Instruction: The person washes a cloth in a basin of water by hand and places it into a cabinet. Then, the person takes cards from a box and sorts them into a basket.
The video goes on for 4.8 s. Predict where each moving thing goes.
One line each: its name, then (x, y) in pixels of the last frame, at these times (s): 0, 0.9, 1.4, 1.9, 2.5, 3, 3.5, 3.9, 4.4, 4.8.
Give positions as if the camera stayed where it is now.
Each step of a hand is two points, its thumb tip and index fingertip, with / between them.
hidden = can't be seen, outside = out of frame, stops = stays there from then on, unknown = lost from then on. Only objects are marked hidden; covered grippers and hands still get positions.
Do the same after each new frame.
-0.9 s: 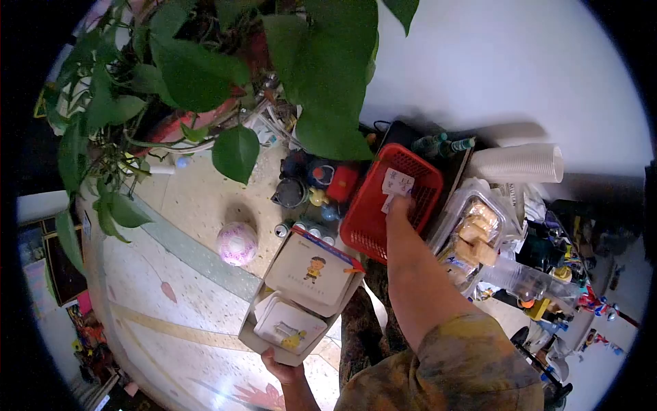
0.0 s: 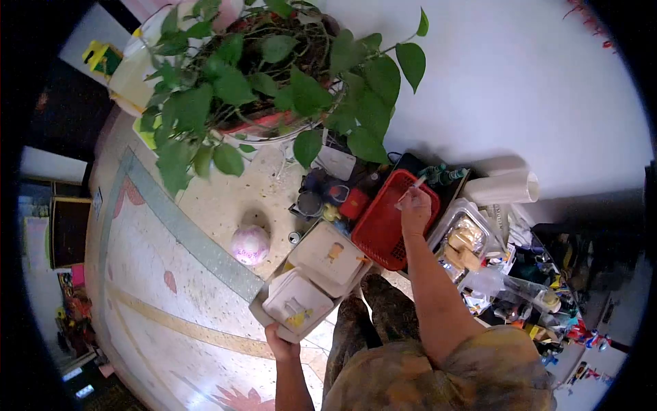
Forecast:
cardboard box of flashcards: (313, 281) (308, 290) (329, 302) (319, 295) (321, 298) (331, 308) (329, 294) (311, 295) (327, 275) (380, 239)
white flashcards on a blue ring: (409, 199) (346, 355) (294, 334) (298, 327) (298, 328) (304, 341) (313, 325) (296, 325) (309, 296) (365, 253)
left hand: (275, 324)/(276, 303) (271, 337)/(264, 309) (286, 338)/(273, 309) (271, 333)/(268, 308) (276, 335)/(268, 311) (282, 347)/(269, 317) (277, 340)/(285, 320) (266, 342)/(271, 321) (284, 314)/(286, 297) (344, 263)/(332, 252)
right hand: (409, 197)/(413, 190) (384, 339)/(360, 330) (311, 322)/(297, 303) (331, 317)/(334, 302) (332, 333)/(346, 317) (329, 346)/(300, 329) (361, 337)/(347, 322) (415, 323)/(415, 317) (445, 313)/(439, 315) (454, 325)/(446, 326)

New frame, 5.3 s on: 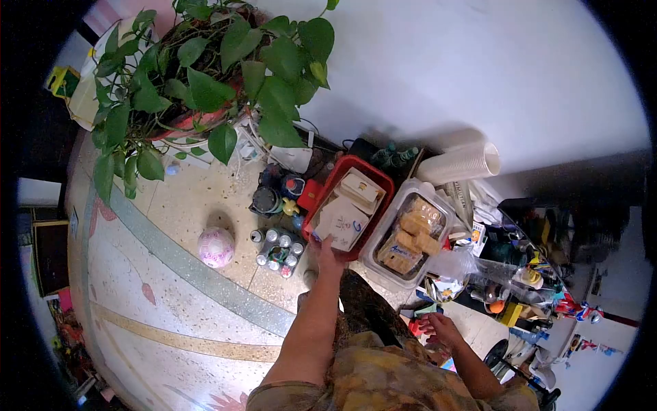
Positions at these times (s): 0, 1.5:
left hand: (331, 238)/(316, 231) (337, 231)/(328, 235)
right hand: (431, 314)/(423, 321) (428, 300)/(419, 304)

